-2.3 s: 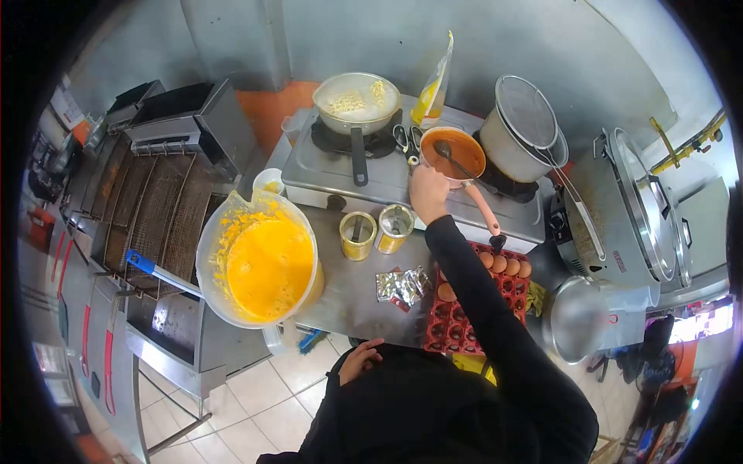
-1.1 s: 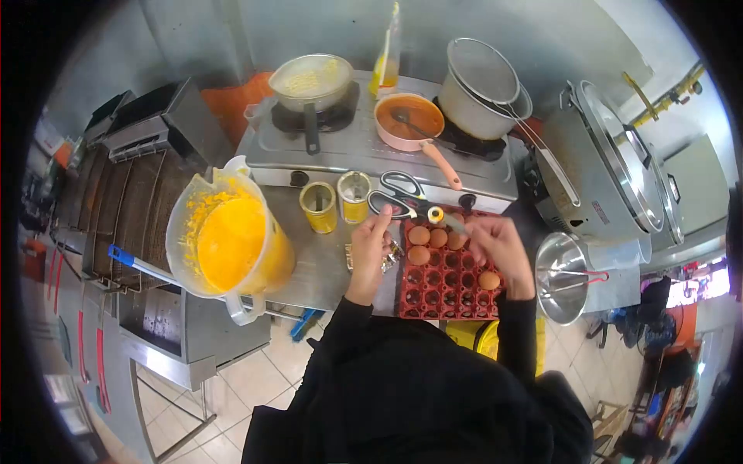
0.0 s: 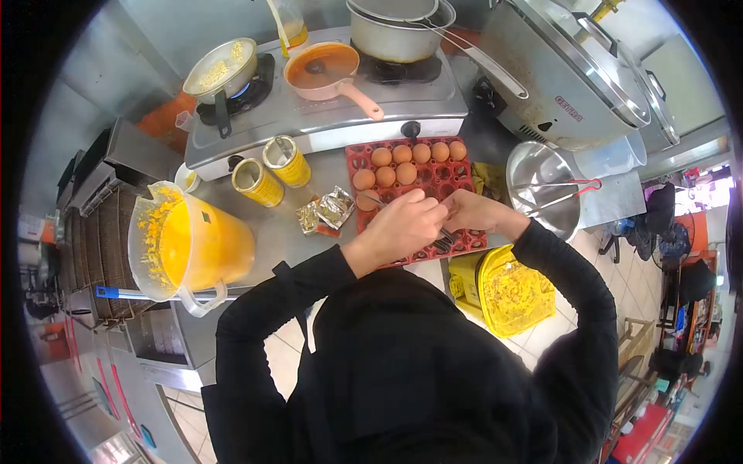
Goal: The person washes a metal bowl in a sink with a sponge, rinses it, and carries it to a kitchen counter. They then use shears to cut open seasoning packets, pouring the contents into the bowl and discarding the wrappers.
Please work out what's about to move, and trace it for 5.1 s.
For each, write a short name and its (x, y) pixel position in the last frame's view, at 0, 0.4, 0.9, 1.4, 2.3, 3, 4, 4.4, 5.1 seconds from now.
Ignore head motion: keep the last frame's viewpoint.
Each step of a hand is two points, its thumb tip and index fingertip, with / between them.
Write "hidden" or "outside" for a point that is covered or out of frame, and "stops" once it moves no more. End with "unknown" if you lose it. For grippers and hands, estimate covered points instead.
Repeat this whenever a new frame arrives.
black and white kitchen shears: (404, 216) (403, 205) (414, 175) (440, 200) (413, 212) (385, 195) (460, 209) (521, 265) (536, 322)
silver foil wrapper: (336, 206) (336, 206) (336, 206) (336, 206) (321, 202) (318, 212) (421, 271) (472, 299) (487, 329)
silver foil seasoning packet: (310, 217) (310, 217) (310, 217) (310, 217) (302, 214) (306, 216) (292, 232) (284, 238) (500, 330)
left hand: (429, 227)/(424, 225) (430, 223)/(426, 219) (389, 191)/(377, 164) (409, 229)/(411, 216) (311, 199)/(307, 197) (305, 215)/(299, 200) (306, 229)/(277, 217) (303, 231)/(288, 217) (505, 336)/(508, 331)
right hand: (442, 221)/(437, 222) (445, 220)/(442, 218) (439, 223)/(435, 216) (423, 245)/(422, 225) (407, 246)/(421, 245) (377, 227)/(400, 224) (424, 242)/(438, 232) (490, 285)/(505, 283) (525, 346)/(534, 347)

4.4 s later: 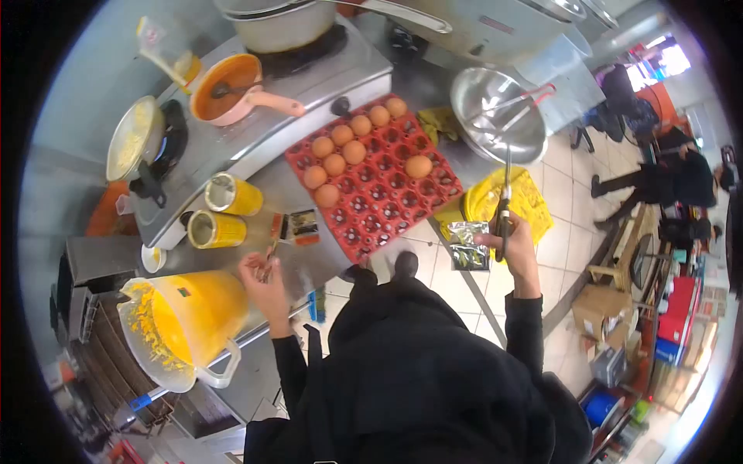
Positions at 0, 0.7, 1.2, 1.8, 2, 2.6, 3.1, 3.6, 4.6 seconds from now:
black and white kitchen shears: (505, 200) (543, 250) (588, 242) (560, 169) (567, 151) (545, 177) (565, 187) (560, 206) (528, 218)
silver foil wrapper: (469, 245) (495, 265) (556, 265) (507, 205) (500, 192) stops
silver foil seasoning packet: (265, 268) (524, 277) (576, 264) (546, 210) (526, 146) (518, 112) (564, 140) (557, 172) (536, 200)
yellow trash bin lid: (511, 203) (511, 203) (525, 214) (566, 197) (580, 206) (565, 184) stops
left hand: (278, 256)/(257, 250) (515, 272)/(517, 265) (517, 237)/(515, 234) (538, 205)/(539, 202) (519, 155)/(521, 156) (512, 121)/(507, 120) (563, 150)/(558, 149) (559, 185)/(556, 186) (533, 206)/(531, 210)
right hand: (482, 231)/(496, 223) (539, 274)/(548, 272) (582, 260)/(586, 258) (556, 196)/(557, 190) (557, 176)/(561, 174) (538, 193)/(540, 190) (554, 204)/(565, 194) (551, 215)/(560, 215) (525, 216)/(524, 229)

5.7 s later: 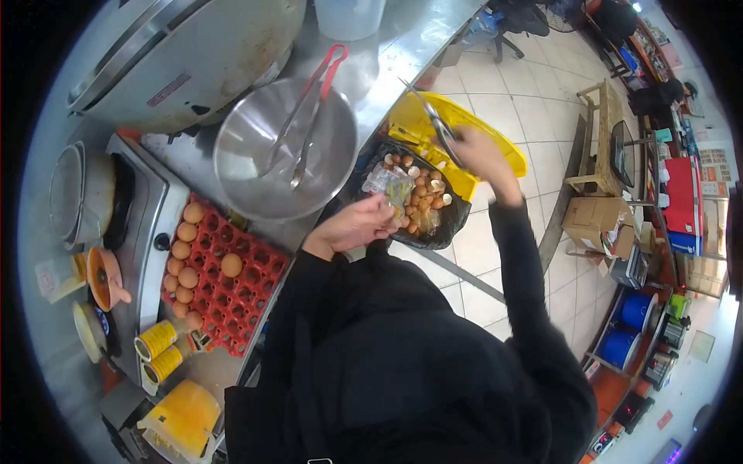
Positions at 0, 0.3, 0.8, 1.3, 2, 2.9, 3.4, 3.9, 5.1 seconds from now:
black and white kitchen shears: (435, 119) (359, 91) (351, 98) (341, 106) stops
silver foil seasoning packet: (397, 195) (282, 175) (249, 165) (245, 174) stops
left hand: (390, 205)/(403, 195) (277, 186)/(295, 170) (246, 170)/(245, 151) (243, 168)/(239, 158) (251, 165)/(246, 157) (250, 167)/(245, 154) (252, 163)/(250, 158) (256, 159)/(254, 159) (248, 158)/(246, 154)
right hand: (435, 136)/(453, 146) (369, 89)/(382, 82) (314, 105)/(323, 78) (273, 148)/(269, 141) (274, 151)/(267, 142) (264, 153)/(258, 145) (268, 149)/(261, 142) (268, 149)/(263, 144) (274, 141)/(269, 137)

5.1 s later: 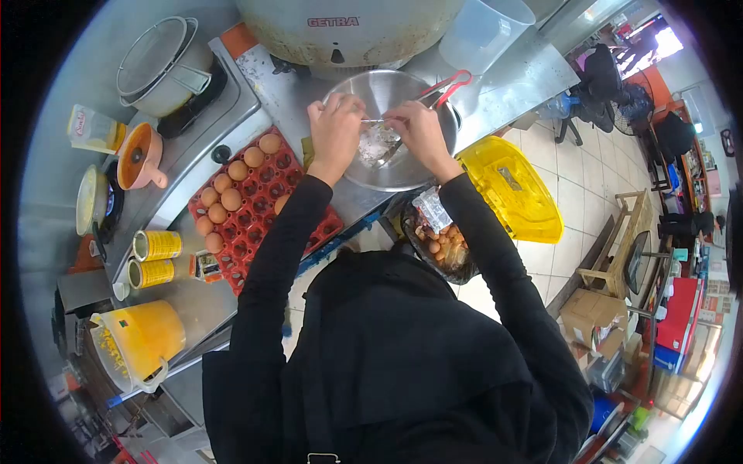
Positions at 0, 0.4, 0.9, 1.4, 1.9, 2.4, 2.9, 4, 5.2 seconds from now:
black and white kitchen shears: (456, 121) hidden hidden hidden hidden hidden (495, 147) (490, 247) (478, 239)
silver foil seasoning packet: (373, 122) (378, 117) (383, 131) (397, 114) (474, 227) (474, 237) stops
clear sauce and oil sachet: (207, 267) (207, 267) (207, 267) (207, 267) (205, 263) (196, 265) (396, 164) (479, 207) (462, 223)
left hand: (362, 120)/(362, 115) (361, 119)/(364, 110) (238, 211)/(228, 203) (205, 269)/(192, 270) (208, 263)/(195, 260) (200, 264)/(198, 257) (397, 172)/(391, 154) (470, 197)/(474, 197) (454, 210)/(459, 208)
right hand: (393, 117)/(391, 112) (397, 116)/(394, 112) (396, 124)/(394, 119) (407, 116)/(411, 112) (483, 228)/(489, 231) (450, 99)/(451, 102) (487, 148)/(485, 152) (472, 259)/(492, 267) (462, 253)/(483, 261)

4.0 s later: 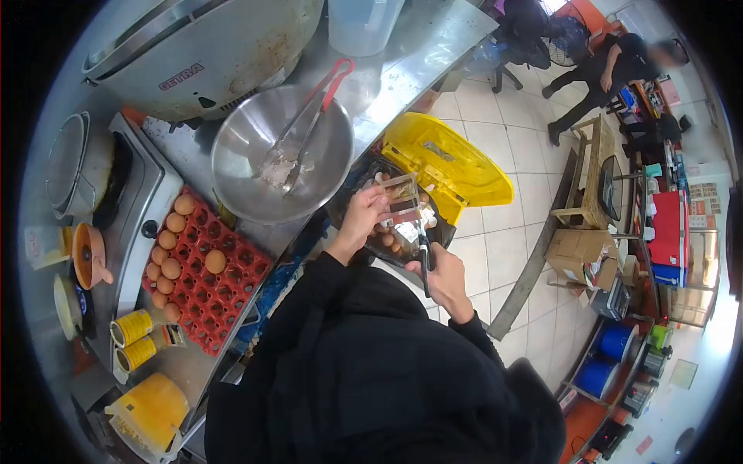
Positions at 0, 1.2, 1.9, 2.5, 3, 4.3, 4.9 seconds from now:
black and white kitchen shears: (423, 240) (411, 232) (415, 232) (415, 235) (414, 232) (444, 234) (356, 99)
clear sauce and oil sachet: (401, 200) (393, 217) (398, 218) (395, 215) (397, 215) (402, 213) (251, 171)
left hand: (386, 192)/(392, 190) (380, 207)/(386, 203) (384, 209)/(392, 203) (383, 207)/(391, 203) (386, 210)/(392, 207) (390, 203)/(395, 201) (232, 157)/(235, 152)
right hand: (403, 261)/(431, 260) (395, 254)/(424, 252) (398, 256)/(427, 250) (398, 259)/(426, 253) (397, 256)/(426, 248) (429, 248)/(445, 246) (365, 107)/(376, 97)

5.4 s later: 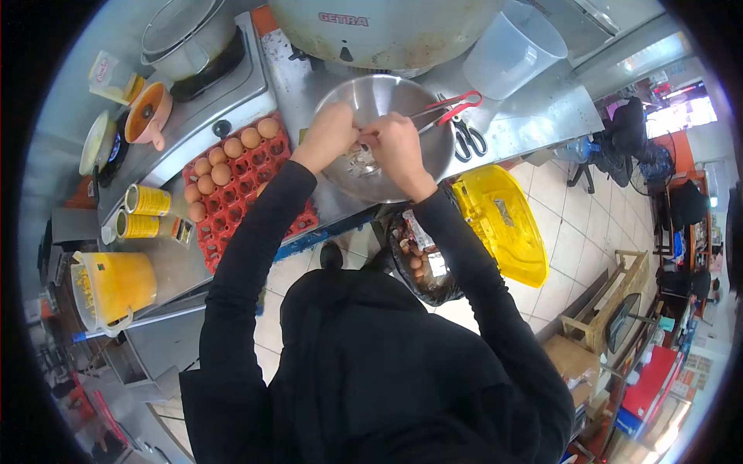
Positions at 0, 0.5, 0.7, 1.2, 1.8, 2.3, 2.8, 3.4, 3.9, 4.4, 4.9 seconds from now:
black and white kitchen shears: (462, 130) (462, 130) (462, 130) (462, 130) (462, 130) (462, 130) (462, 130) (462, 130) (463, 135) (507, 176) (485, 275)
clear sauce and oil sachet: (361, 142) (362, 140) (360, 135) (363, 136) (355, 108) (365, 122) (362, 140) (466, 267) hidden hidden hidden
clear sauce and oil sachet: (181, 231) (181, 231) (181, 231) (181, 231) (181, 231) (181, 231) (181, 231) (181, 231) (181, 225) (279, 183) (475, 226)
left hand: (358, 129)/(353, 128) (354, 118)/(353, 117) (355, 118)/(361, 115) (355, 126)/(367, 120) (295, 111)/(300, 105) (305, 126)/(306, 128) (304, 134)/(302, 130) (180, 228)/(163, 239) (185, 222)/(180, 212) (262, 189)/(271, 174) (466, 208)/(480, 210)
right hand: (364, 138)/(368, 127) (364, 132)/(367, 131) (366, 126)/(371, 120) (363, 130)/(366, 119) (372, 92)/(366, 91) (374, 114)/(374, 106) (374, 122)/(372, 118) (476, 238)/(484, 228) (465, 143)/(477, 138) (491, 199)/(503, 200) (450, 299)/(472, 294)

